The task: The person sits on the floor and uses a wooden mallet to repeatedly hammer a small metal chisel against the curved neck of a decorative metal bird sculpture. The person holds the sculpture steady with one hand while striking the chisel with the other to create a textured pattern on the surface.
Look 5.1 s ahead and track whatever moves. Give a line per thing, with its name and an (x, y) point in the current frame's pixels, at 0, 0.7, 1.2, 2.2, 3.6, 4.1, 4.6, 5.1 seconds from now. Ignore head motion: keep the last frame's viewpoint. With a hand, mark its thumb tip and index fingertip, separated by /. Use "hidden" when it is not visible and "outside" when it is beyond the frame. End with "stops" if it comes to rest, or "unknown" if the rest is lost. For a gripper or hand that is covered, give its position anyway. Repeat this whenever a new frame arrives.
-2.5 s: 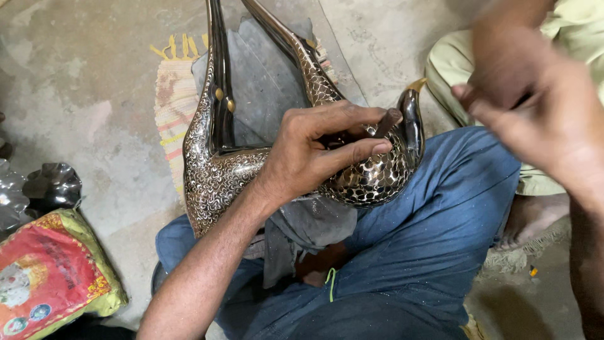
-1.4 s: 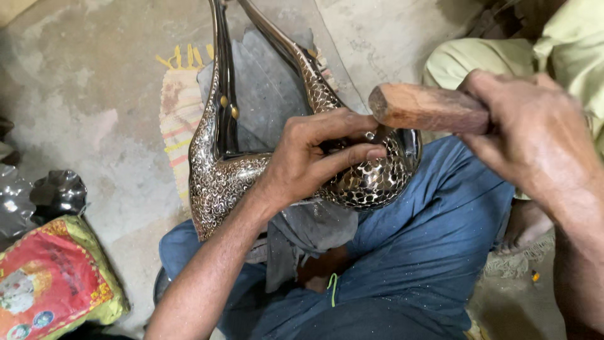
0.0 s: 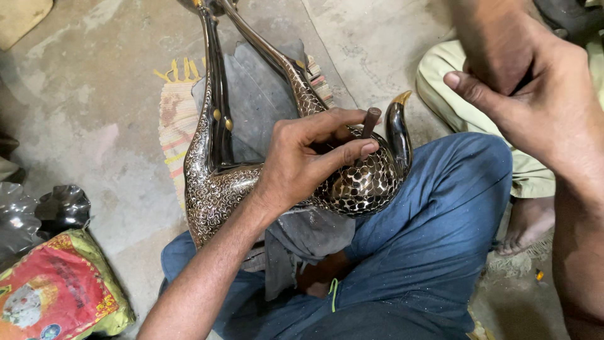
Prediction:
wooden mallet: (491, 38) (474, 54) (459, 73) (425, 100) (416, 131) (452, 118) (411, 137) (422, 146)
small metal chisel: (369, 125) (371, 122) (371, 122) (370, 125) hidden (359, 148) (375, 145) (392, 143)
left hand: (368, 150)/(367, 117) (369, 149)/(369, 118) (371, 148)/(371, 115) (370, 149)/(367, 115) (361, 167)/(356, 142) (360, 169)/(358, 138) (357, 166)/(356, 137) (385, 167)/(383, 139)
right hand: (455, 85)/(481, 52) (443, 107)/(456, 76) (455, 126)/(449, 109) (453, 126)/(453, 98) (463, 130)/(460, 97) (471, 143)/(475, 126) (481, 140)/(475, 118) (451, 176)/(454, 138)

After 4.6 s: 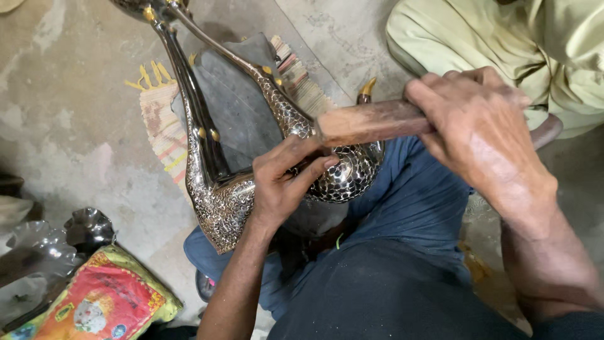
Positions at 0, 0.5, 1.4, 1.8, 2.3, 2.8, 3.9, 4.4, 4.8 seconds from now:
wooden mallet: (376, 123) (391, 119) (437, 96) (401, 131) (402, 136) (446, 105) (410, 131) (462, 95) (408, 134)
small metal chisel: (345, 138) (359, 132) (363, 136) (356, 140) (353, 141) (366, 135) (363, 139) (367, 135) (361, 142)
left hand: (332, 160)/(326, 135) (356, 157)/(352, 129) (360, 159)/(358, 131) (363, 156)/(358, 129) (361, 157)/(360, 129) stops
right hand: (437, 115)/(427, 99) (421, 142)/(419, 107) (428, 132)/(438, 108) (432, 127)/(437, 124) (434, 130)/(436, 126) (432, 119)/(441, 119) (435, 131)/(443, 126) (456, 99)/(465, 97) (435, 132)/(436, 122)

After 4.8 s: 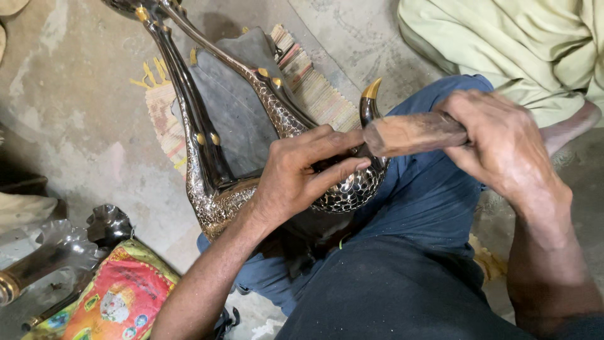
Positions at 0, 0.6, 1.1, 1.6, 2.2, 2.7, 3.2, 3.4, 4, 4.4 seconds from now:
wooden mallet: (417, 133) (454, 107) (418, 126) (420, 131) (499, 69) (427, 124) (473, 84) (444, 117) (526, 82) (493, 79)
right hand: (447, 131)/(449, 120) (471, 119)/(479, 110) (448, 133)/(451, 126) (451, 138)/(451, 121) (447, 114)/(464, 111) (456, 125)/(454, 116) (449, 127)/(457, 113) (469, 115)/(474, 112) (458, 110)/(468, 117) (450, 133)/(458, 133)

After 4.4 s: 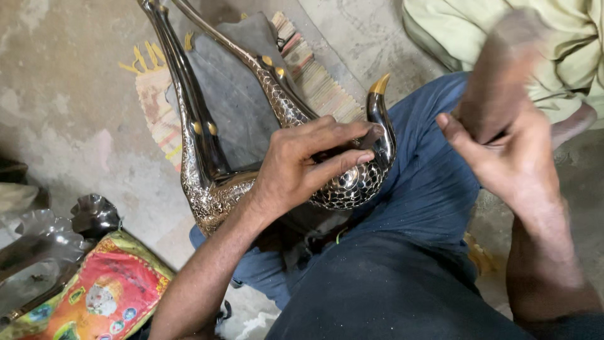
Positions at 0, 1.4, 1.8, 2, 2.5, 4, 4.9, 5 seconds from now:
wooden mallet: (500, 77) (492, 106) (519, 88) (538, 94) (422, 129) (415, 79) (416, 109) (477, 70)
small metal chisel: (370, 138) (374, 141) (374, 140) (373, 140) (368, 142) (359, 136) (358, 145) (362, 137)
right hand: (453, 130)/(461, 131) (453, 110)/(464, 110) (460, 103)/(467, 108) (494, 84)/(505, 85) (453, 120)/(451, 118) (465, 91)/(468, 74) (462, 124)/(461, 93) (442, 112)/(465, 83)

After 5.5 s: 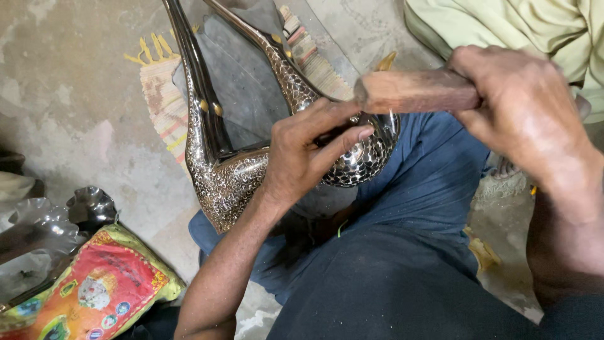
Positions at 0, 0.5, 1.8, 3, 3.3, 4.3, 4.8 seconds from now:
wooden mallet: (418, 92) (452, 73) (419, 39) (356, 100) (369, 95) (370, 114) (369, 115)
small metal chisel: (362, 118) (366, 115) (185, 216) (289, 147) (320, 142) stops
patterned metal sculpture: (267, 164) (267, 164) (285, 166) (240, 154) stops
left hand: (365, 139)/(362, 108) (363, 142)/(363, 110) (188, 219)/(196, 208) (306, 154)/(287, 136) (325, 159)/(312, 135) (327, 157)/(317, 131) (327, 159)/(317, 129)
right hand: (465, 94)/(465, 78) (445, 112)/(458, 85) (384, 96)/(387, 72) (341, 135)/(354, 109) (369, 125)/(380, 98) (410, 119)/(410, 101) (409, 117)/(409, 102)

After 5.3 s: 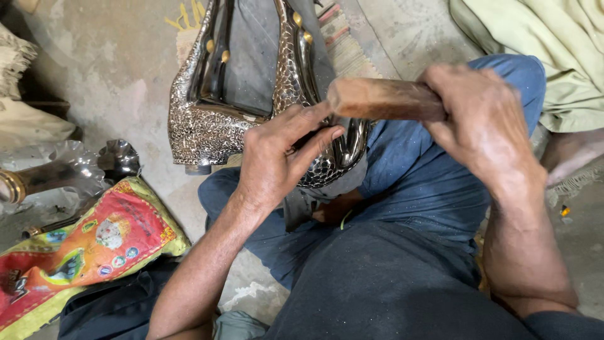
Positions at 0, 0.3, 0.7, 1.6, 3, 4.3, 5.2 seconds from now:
wooden mallet: (389, 99) (395, 105) (484, 54) (392, 103) (387, 76) (387, 35) (408, 77)
small metal chisel: (330, 120) (332, 120) (337, 113) (335, 119) (323, 109) (318, 110) (341, 110)
left hand: (336, 135)/(330, 103) (338, 136)/(331, 106) (337, 136)/(332, 104) (338, 135)/(335, 104) (324, 129)/(315, 104) (324, 131)/(309, 106) (337, 130)/(337, 104)
right hand: (426, 105)/(430, 96) (426, 109)/(433, 92) (440, 88)/(444, 89) (429, 111)/(431, 103) (427, 79)/(428, 63) (394, 80)/(411, 58) (424, 103)/(431, 86)

